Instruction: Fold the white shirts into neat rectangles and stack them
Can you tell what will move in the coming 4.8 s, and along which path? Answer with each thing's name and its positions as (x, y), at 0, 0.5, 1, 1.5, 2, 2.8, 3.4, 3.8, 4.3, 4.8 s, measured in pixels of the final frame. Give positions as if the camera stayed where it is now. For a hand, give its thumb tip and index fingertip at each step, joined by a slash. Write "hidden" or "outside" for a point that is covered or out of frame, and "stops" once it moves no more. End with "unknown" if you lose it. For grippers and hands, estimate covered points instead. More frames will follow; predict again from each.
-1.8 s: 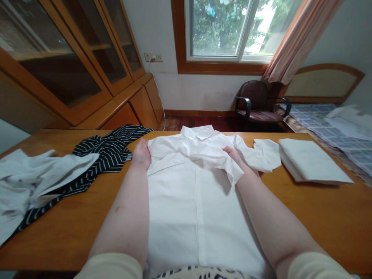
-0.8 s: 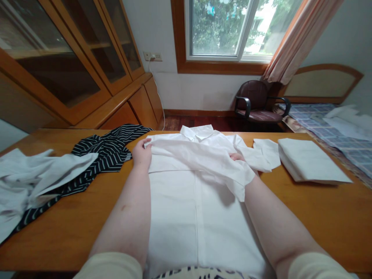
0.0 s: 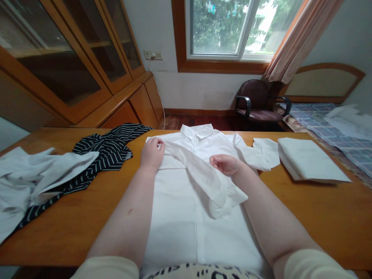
left hand: (164, 144)/(164, 144) (157, 171)/(160, 162) (139, 170)/(144, 170) (141, 146)/(144, 147) (145, 140)/(149, 139) (158, 144)/(159, 138) (152, 153)/(146, 151) (159, 160)/(149, 148) (157, 156)/(146, 145) (157, 156)/(146, 145)
right hand: (215, 161)/(214, 165) (210, 157)/(211, 161) (211, 159)/(210, 163) (210, 159)/(211, 166) (210, 158)/(209, 164) (210, 157)/(209, 162) (208, 158)/(208, 163) (208, 160)/(207, 163) (206, 168)/(208, 173) (220, 176)/(226, 180)

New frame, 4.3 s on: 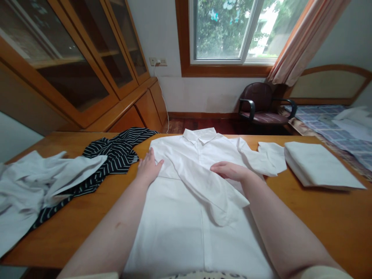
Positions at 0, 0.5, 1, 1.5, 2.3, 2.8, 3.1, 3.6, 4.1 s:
left hand: (162, 160)/(151, 149) (162, 160)/(151, 148) (162, 160)/(152, 150) (154, 159)/(149, 155) unknown
right hand: (211, 172)/(214, 177) (226, 181)/(232, 185) (242, 189)/(245, 194) (234, 186)/(241, 194) (236, 182)/(241, 188) stops

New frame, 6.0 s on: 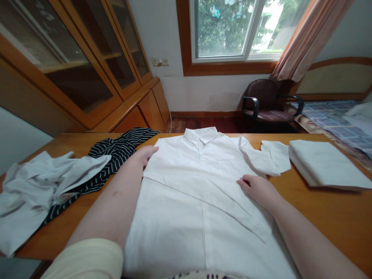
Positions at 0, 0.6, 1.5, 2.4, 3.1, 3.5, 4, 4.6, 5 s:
left hand: (163, 148)/(162, 148) (154, 147)/(154, 151) (156, 152)/(155, 157) (147, 179)/(146, 173) (145, 176)/(148, 175) (162, 169)/(161, 159) (173, 164)/(162, 151) (177, 150)/(167, 140) (172, 145)/(163, 138)
right hand: (240, 181)/(245, 189) (240, 180)/(245, 188) (255, 204)/(246, 192) (243, 213)/(246, 209) (240, 212)/(243, 214) (230, 194)/(228, 179) unknown

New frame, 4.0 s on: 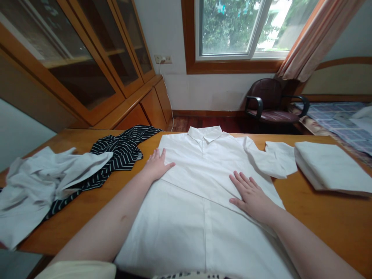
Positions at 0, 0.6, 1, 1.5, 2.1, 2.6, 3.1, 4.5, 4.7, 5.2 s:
left hand: (174, 163)/(164, 149) (179, 149)/(169, 138) (174, 144)/(165, 136) (177, 147)/(166, 138) (178, 146)/(167, 138) (195, 155)/(193, 144) (174, 162)/(170, 151) unknown

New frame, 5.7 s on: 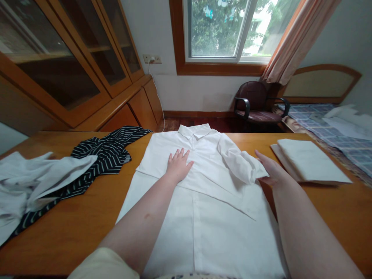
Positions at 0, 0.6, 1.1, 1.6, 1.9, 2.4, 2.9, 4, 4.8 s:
right hand: (252, 152)/(246, 163) (242, 165)/(244, 169) (232, 181)/(235, 186) (236, 168)/(231, 157) (238, 163)/(232, 156) (239, 159)/(233, 156) (239, 161)/(233, 156) (240, 163)/(233, 158) (234, 145)/(236, 145)

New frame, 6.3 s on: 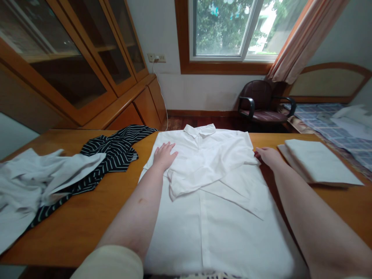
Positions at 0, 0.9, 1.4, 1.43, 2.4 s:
left hand: (177, 152)/(174, 145) (178, 168)/(173, 175) (171, 165)/(167, 171) (170, 165)/(166, 171) (163, 177)/(156, 181)
right hand: (255, 149)/(255, 156) (250, 166)/(256, 165) (257, 165)/(256, 159) (258, 165)/(256, 160) (252, 161)/(257, 166)

